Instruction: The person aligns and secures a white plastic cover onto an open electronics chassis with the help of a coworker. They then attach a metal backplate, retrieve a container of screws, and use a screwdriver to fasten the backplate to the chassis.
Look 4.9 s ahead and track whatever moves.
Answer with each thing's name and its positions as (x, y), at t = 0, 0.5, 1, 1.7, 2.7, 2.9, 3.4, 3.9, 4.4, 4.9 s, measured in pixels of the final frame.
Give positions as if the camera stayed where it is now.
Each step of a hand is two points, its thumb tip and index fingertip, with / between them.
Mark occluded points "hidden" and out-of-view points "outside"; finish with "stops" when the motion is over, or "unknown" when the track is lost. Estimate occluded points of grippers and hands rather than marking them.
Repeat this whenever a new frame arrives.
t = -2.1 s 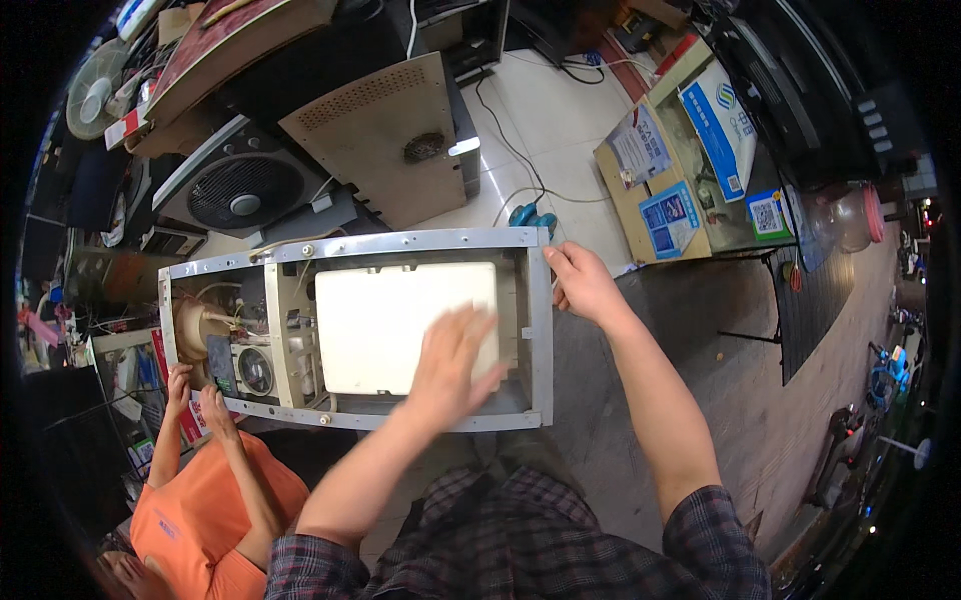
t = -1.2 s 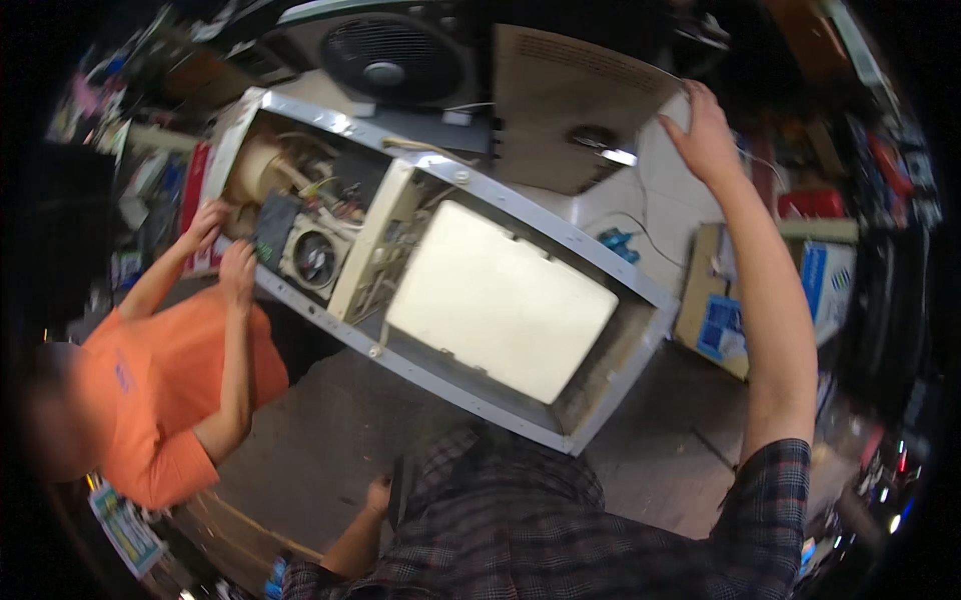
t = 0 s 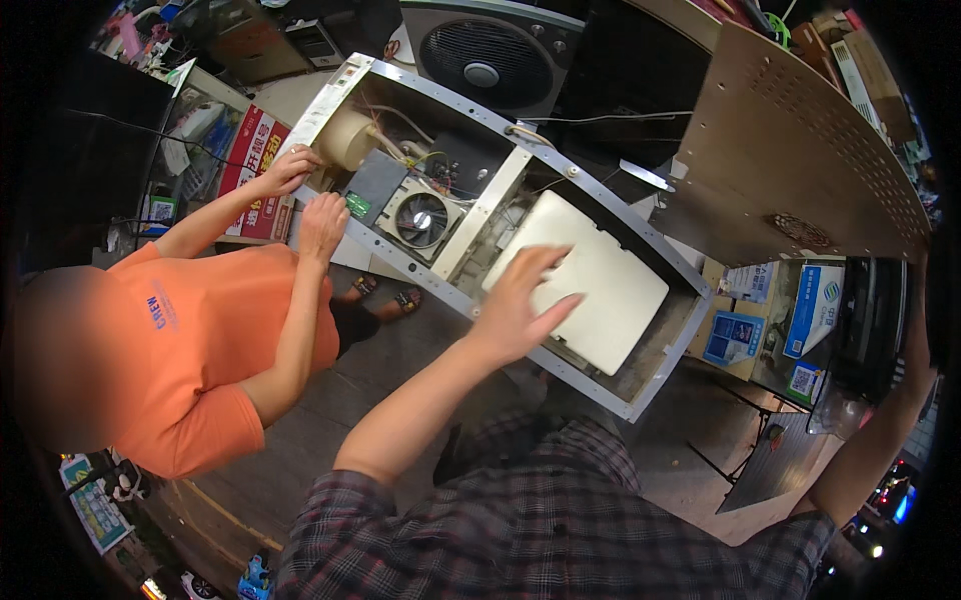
metal backplate with round vent: (781, 172) (785, 239) (700, 165) (578, 264) (671, 266) (707, 236) (751, 209) (598, 251) (576, 255) (574, 259)
small wooden-handled brush: (749, 21) (749, 21) (749, 21) (749, 21) (749, 21) (749, 21) (749, 21) (749, 21) (745, 20) (847, 99)
left hand: (573, 300)/(566, 250) (692, 256)/(700, 221) (685, 261)/(698, 270) (514, 286)/(535, 281) (614, 286)/(621, 277) (588, 224)/(614, 219) (567, 168)/(563, 139) (513, 285)/(530, 249) (521, 283)/(517, 259) (515, 277)/(514, 261)

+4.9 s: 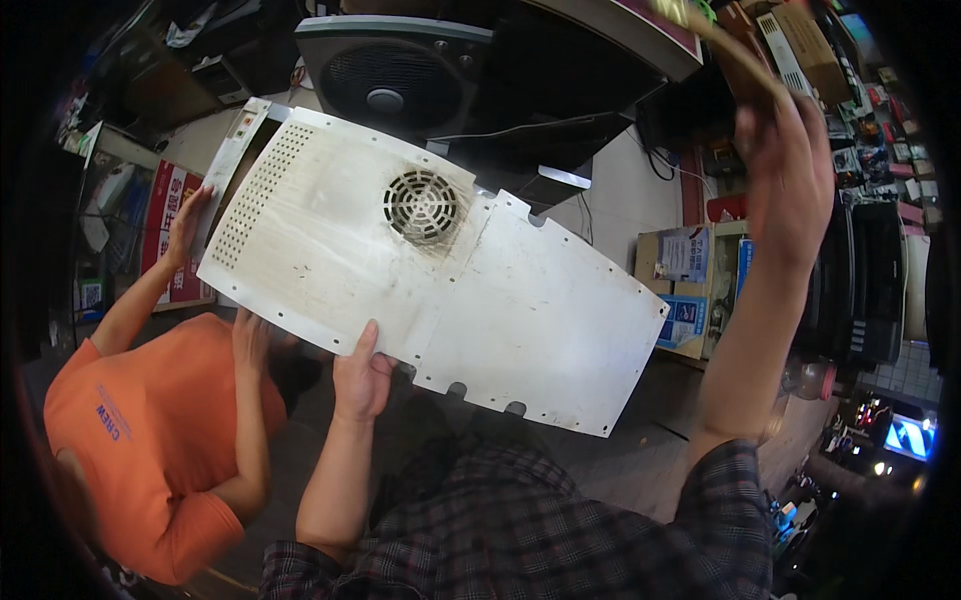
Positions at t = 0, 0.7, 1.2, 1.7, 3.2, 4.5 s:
metal backplate with round vent: (443, 282) (412, 270) (415, 269) (412, 270) (417, 275) (413, 281)
small wooden-handled brush: (731, 49) (472, 298) (458, 303) (483, 246) (460, 319) (436, 238)
right hand: (788, 102)/(763, 77) (503, 293)/(503, 274) (480, 307)/(467, 290) (459, 281)/(449, 261) (490, 305)/(487, 293) (454, 227)/(454, 215)

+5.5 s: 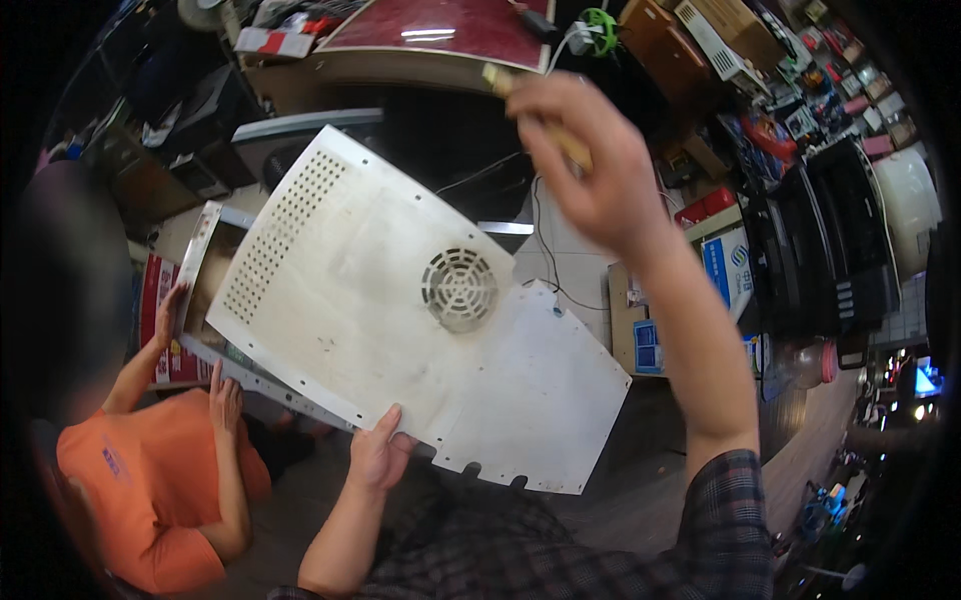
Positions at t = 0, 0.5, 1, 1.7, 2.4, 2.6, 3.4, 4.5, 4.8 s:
metal backplate with round vent: (423, 327) (435, 338) (535, 252) (402, 343) (398, 342) (395, 343) (390, 341) stops
small wooden-handled brush: (538, 114) hidden hidden hidden hidden hidden (505, 27) hidden hidden
left hand: (394, 407)/(396, 377) (413, 409)/(425, 377) (530, 377)/(481, 303) (327, 370)/(346, 342) (329, 381)/(342, 354) (332, 385)/(348, 361) (329, 376)/(349, 352) (333, 406)/(348, 400) (337, 408)/(349, 412)
right hand: (529, 134)/(519, 105) (590, 324)/(578, 287) (681, 323)/(650, 275) (612, 362)/(628, 336) (617, 346)/(609, 344) (619, 341)/(610, 340) (642, 341)/(634, 334) (628, 345)/(620, 340) (625, 347)/(618, 343)

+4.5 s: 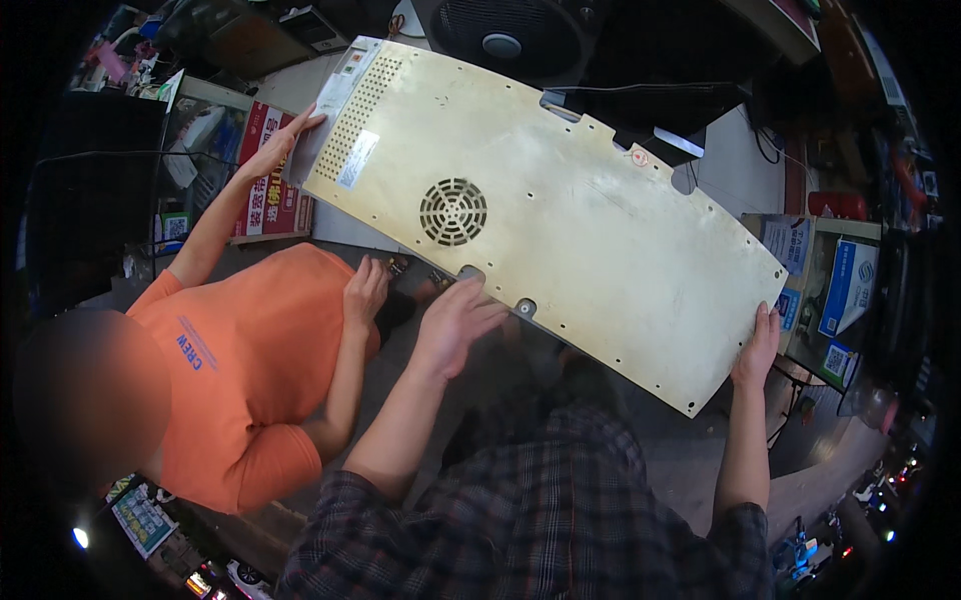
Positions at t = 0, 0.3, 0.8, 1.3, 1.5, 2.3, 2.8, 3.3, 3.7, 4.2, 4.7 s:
metal backplate with round vent: (553, 219) (549, 220) (546, 222) (544, 225) (543, 225) (580, 237) (598, 244) (610, 250) stops
left hand: (473, 282)/(489, 277) (475, 284)/(484, 290) (481, 284)/(485, 293) (479, 283)/(477, 297) (476, 284)/(474, 298) (511, 310)/(502, 318) (703, 256)/(715, 231) (705, 249)/(714, 229) (705, 250)/(717, 232) (708, 253)/(719, 234) (725, 261)/(726, 238)
right hand: (764, 306)/(756, 297) (761, 307)/(753, 298) (758, 306)/(751, 297) (747, 304)/(740, 298) (742, 302)/(737, 305) (726, 330)/(728, 329) (680, 379)/(695, 360) (674, 372)/(697, 352) (720, 306)/(738, 291) (719, 306)/(739, 289) (727, 300)/(727, 287)

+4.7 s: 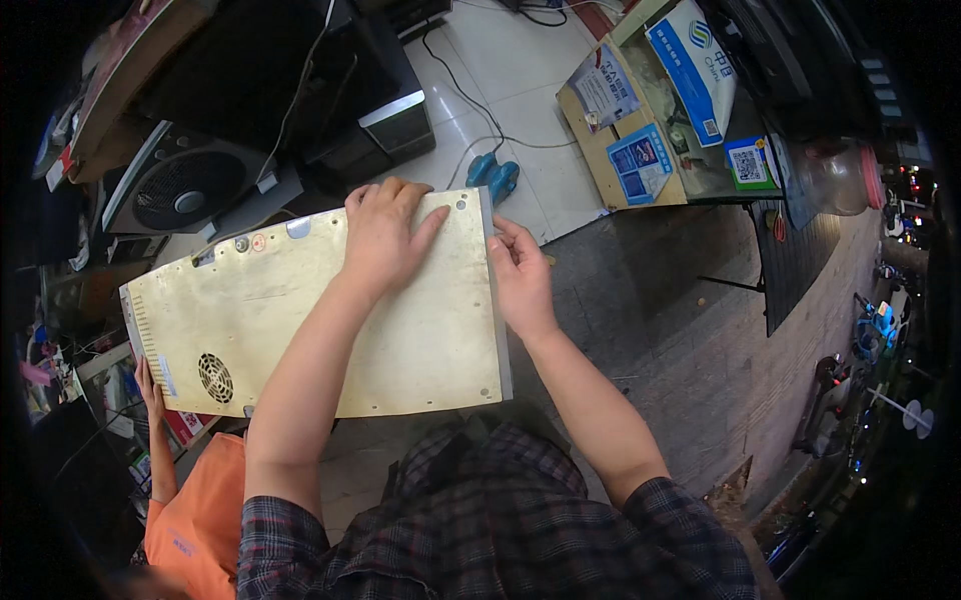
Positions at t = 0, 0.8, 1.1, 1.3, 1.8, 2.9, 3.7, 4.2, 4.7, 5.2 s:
left hand: (434, 213)/(424, 186) (416, 221)/(408, 200) (411, 213)/(403, 201) (399, 202)/(394, 200) (388, 184)/(390, 199) (380, 187)/(388, 200) (413, 200)/(399, 204) (423, 190)/(405, 195) (437, 190)/(419, 187) (488, 212)/(451, 178)
right hand: (490, 242)/(489, 222) (494, 244)/(491, 228) (490, 249)/(488, 232) stops

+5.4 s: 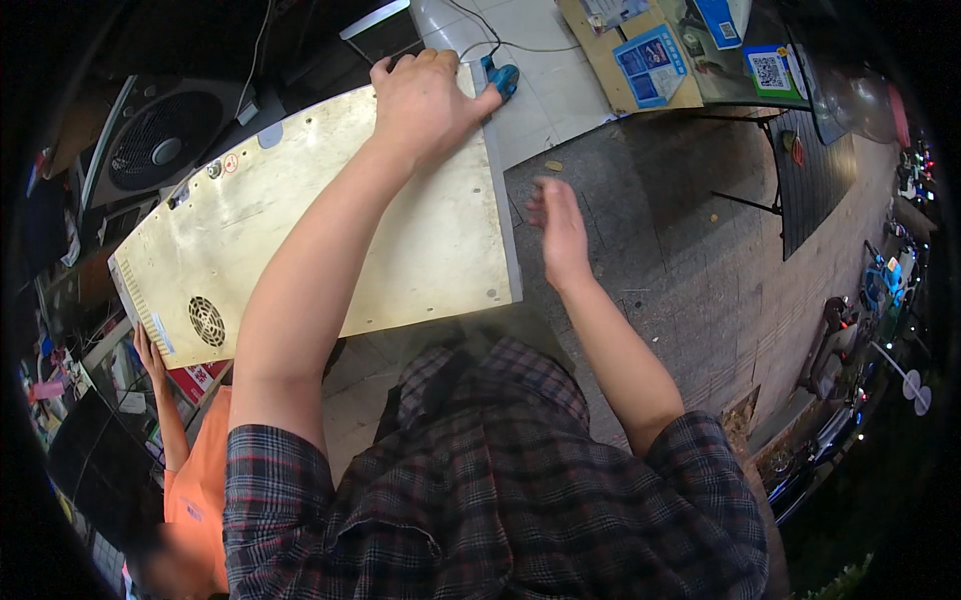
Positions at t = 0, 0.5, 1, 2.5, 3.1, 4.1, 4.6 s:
metal backplate with round vent: (300, 231) (301, 227) (301, 225) (255, 259) (255, 259) (255, 259) hidden
left hand: (490, 90)/(450, 63) (491, 85)/(452, 60) (491, 83)/(451, 60) (423, 365)/(421, 341) (497, 408)/(502, 404) (521, 459)/(526, 453) (479, 514)/(482, 506)
right hand: (557, 181)/(539, 181) (521, 255)/(525, 235) (476, 308)/(516, 251) (568, 221)/(576, 200) (356, 409)/(330, 402) (430, 499)/(423, 491) (387, 465)/(384, 454)

